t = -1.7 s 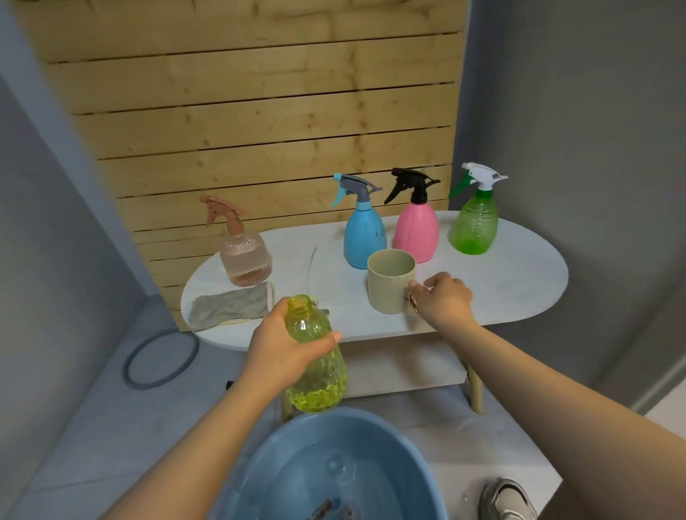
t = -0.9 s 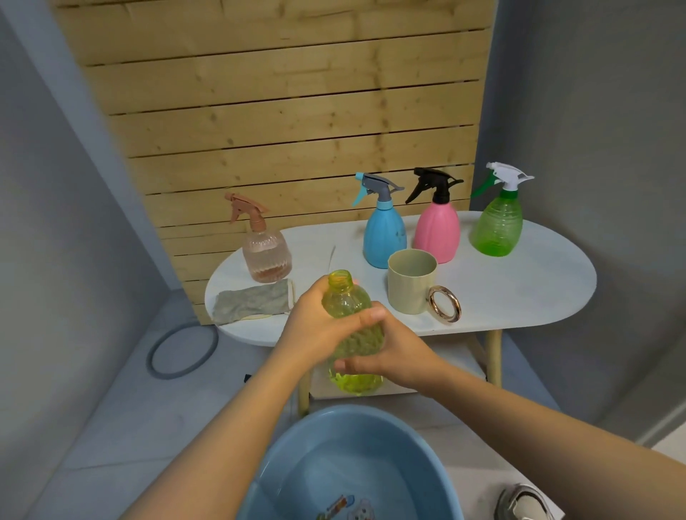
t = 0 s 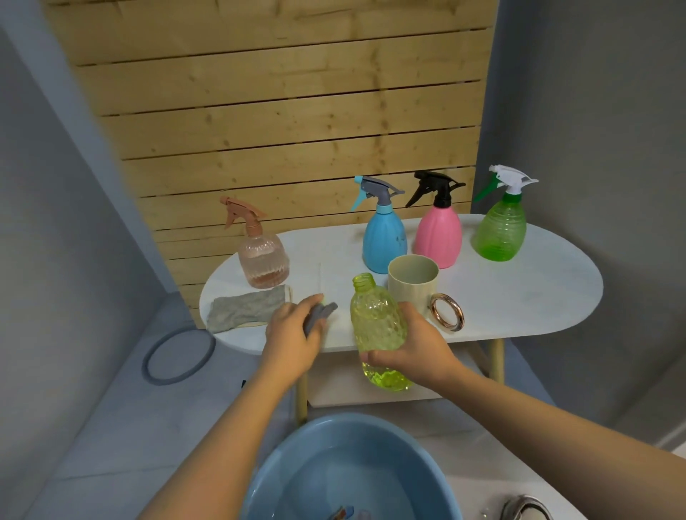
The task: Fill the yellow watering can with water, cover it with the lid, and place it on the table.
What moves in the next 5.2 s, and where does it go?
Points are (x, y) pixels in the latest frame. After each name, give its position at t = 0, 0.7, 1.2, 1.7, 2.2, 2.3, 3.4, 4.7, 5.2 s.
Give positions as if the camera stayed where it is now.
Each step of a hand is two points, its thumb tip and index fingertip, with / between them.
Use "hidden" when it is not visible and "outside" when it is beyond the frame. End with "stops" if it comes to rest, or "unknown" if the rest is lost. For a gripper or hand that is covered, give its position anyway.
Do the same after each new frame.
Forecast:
yellow translucent spray bottle: (381, 330) (398, 361) (394, 355) (390, 355) (390, 357) (391, 357) (389, 361) (353, 392) (352, 387)
grey and pale green spray head: (318, 314) (203, 326) (200, 333) (214, 339) (168, 311) (172, 311) (200, 320) (330, 286) (332, 280)
left hand: (322, 314)/(319, 292) (209, 304)/(214, 309) (209, 310)/(216, 315) (232, 318)/(237, 324) (185, 285)/(196, 295) (187, 284)/(197, 295) (217, 296)/(222, 307) (345, 306)/(334, 304) (323, 264)/(336, 276)
right hand: (360, 354)/(382, 311) (386, 386)/(400, 340) (386, 383)/(393, 327) (386, 382)/(389, 324) (383, 385)/(389, 328) (384, 385)/(389, 328) (385, 388)/(389, 329) (332, 409)/(338, 358) (330, 394)/(334, 344)

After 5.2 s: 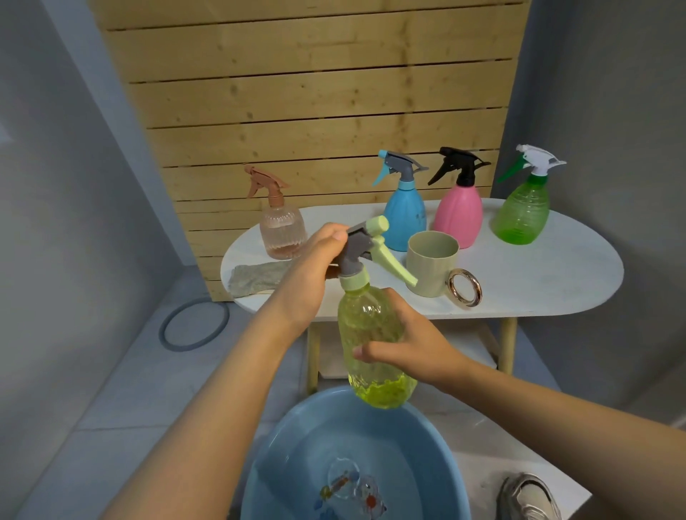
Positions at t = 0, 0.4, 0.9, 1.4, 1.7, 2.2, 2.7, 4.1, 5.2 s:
yellow translucent spray bottle: (374, 345) (372, 356) (382, 350) (379, 343) (352, 276) (342, 261) stops
grey and pale green spray head: (360, 242) (349, 262) (323, 293) (346, 262) (336, 188) (333, 184) (328, 185) (335, 185) (334, 184)
left hand: (353, 225)/(364, 238) (353, 223)/(363, 258) (333, 278)/(348, 248) (345, 264)/(376, 241) (346, 200)/(343, 159) (326, 198)/(351, 174) (311, 230)/(295, 171) (342, 257)/(331, 231) (343, 258)/(325, 232)
right hand: (353, 350)/(357, 306) (349, 357)/(351, 313) (359, 357)/(362, 313) (359, 345)/(360, 308) (326, 277)/(345, 238) (329, 258)/(334, 220) (337, 212)/(333, 202) (326, 217)/(332, 209) (325, 219)/(327, 203)

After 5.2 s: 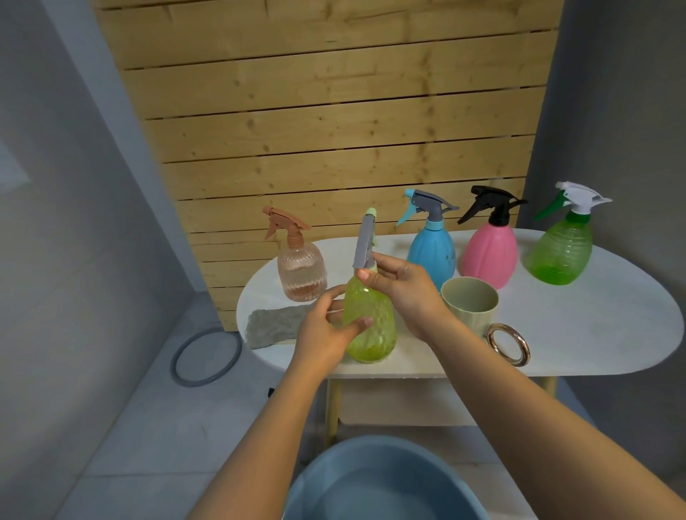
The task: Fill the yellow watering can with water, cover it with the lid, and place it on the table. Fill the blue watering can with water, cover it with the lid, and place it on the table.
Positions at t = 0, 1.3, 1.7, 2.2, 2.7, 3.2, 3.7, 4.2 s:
yellow translucent spray bottle: (370, 318) (361, 257) stops
grey and pale green spray head: (366, 241) (349, 199) stops
blue spray bottle: (432, 255) (432, 255) (425, 260) (420, 260) (406, 351) (432, 424) (460, 401) (423, 372)
grey and blue spray head: (428, 205) (428, 205) (428, 205) (421, 210) (402, 254) (352, 365) (375, 369) (347, 359)
left hand: (372, 314)/(352, 284) (369, 258)/(338, 250) (389, 260)/(381, 259) (396, 263)/(395, 254) (373, 270)/(347, 235) (357, 341)/(343, 330) (362, 396)/(375, 349) (344, 333)/(339, 343)
right hand: (353, 273)/(353, 253) (394, 241)/(376, 254) (423, 242)/(446, 227) (404, 250)/(436, 230) (389, 336)/(401, 302) (389, 428)/(383, 380) (414, 418)/(417, 364) (398, 405)/(395, 336)

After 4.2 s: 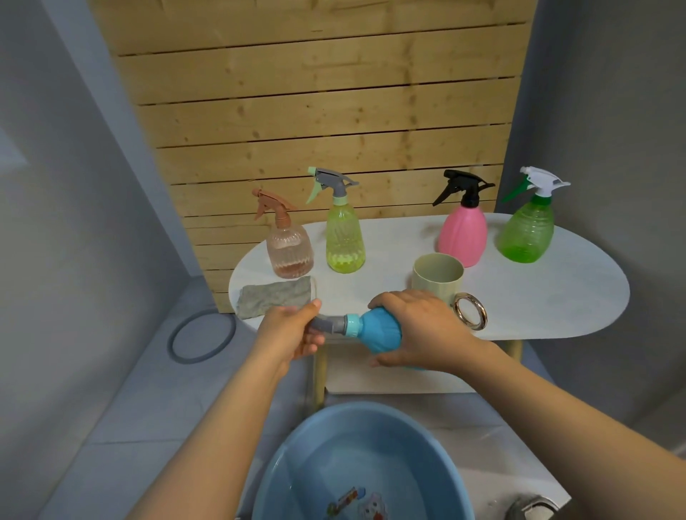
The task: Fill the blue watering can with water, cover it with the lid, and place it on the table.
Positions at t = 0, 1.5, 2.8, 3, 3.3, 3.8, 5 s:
blue spray bottle: (392, 333) (426, 342) (348, 348) (348, 367) (316, 440) (322, 481) (332, 500)
grey and blue spray head: (327, 324) (346, 309) (350, 299) stops
beige mug with gold ring handle: (436, 279) (436, 279) (433, 284) (419, 289) (384, 357) (378, 466) (378, 469)
left hand: (323, 298)/(319, 308) (332, 299)/(339, 316) (372, 346)/(338, 321) (375, 371)/(337, 341) (344, 443)/(305, 421) (350, 492)/(311, 479) (361, 508)/(314, 488)
right hand: (367, 358)/(368, 301) (385, 327)/(407, 300) (456, 284)/(464, 309) (455, 278)/(453, 315) (407, 339)/(433, 379) (387, 453)/(411, 478) (390, 464)/(408, 483)

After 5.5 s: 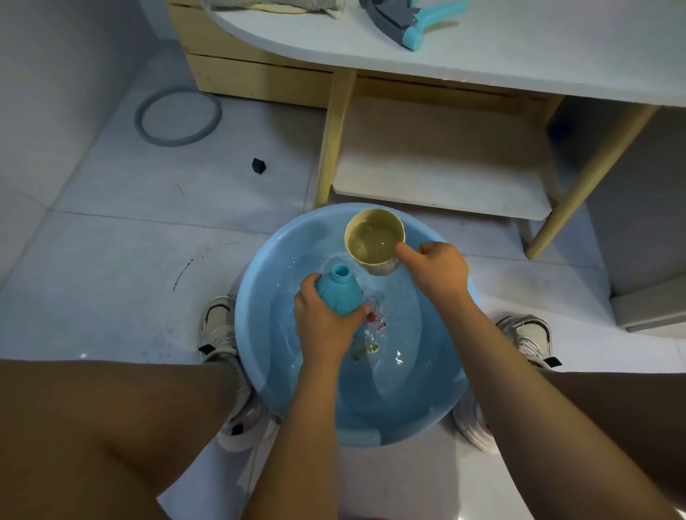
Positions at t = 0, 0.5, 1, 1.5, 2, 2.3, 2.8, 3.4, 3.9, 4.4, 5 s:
beige mug with gold ring handle: (375, 240) (370, 232) (371, 228) (370, 224) (370, 220) (369, 218) (366, 215) (360, 212) (355, 213) (353, 210) (392, 273)
right hand: (398, 245)/(426, 265) (390, 238)/(414, 260) (387, 235)/(410, 255) (384, 232)/(408, 250) (385, 230)/(409, 245) (383, 229)/(409, 243) (381, 227)/(410, 238) (376, 230)/(406, 235) (371, 234)/(403, 233) (373, 232)/(405, 232) (397, 290)/(417, 297)

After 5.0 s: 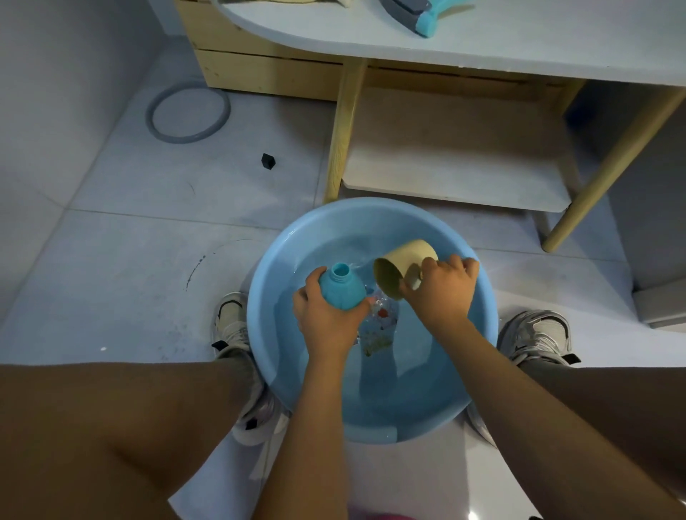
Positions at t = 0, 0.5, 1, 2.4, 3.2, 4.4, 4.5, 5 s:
beige mug with gold ring handle: (404, 268) (383, 306) (389, 270) (367, 217) (369, 212) (363, 209) (362, 207) (356, 206)
right hand: (409, 285)/(430, 293) (388, 319)/(405, 321) (407, 270)/(431, 286) (385, 226)/(413, 237) (387, 222)/(415, 229) (383, 223)/(415, 225) (382, 225)/(415, 226) (377, 226)/(411, 225)

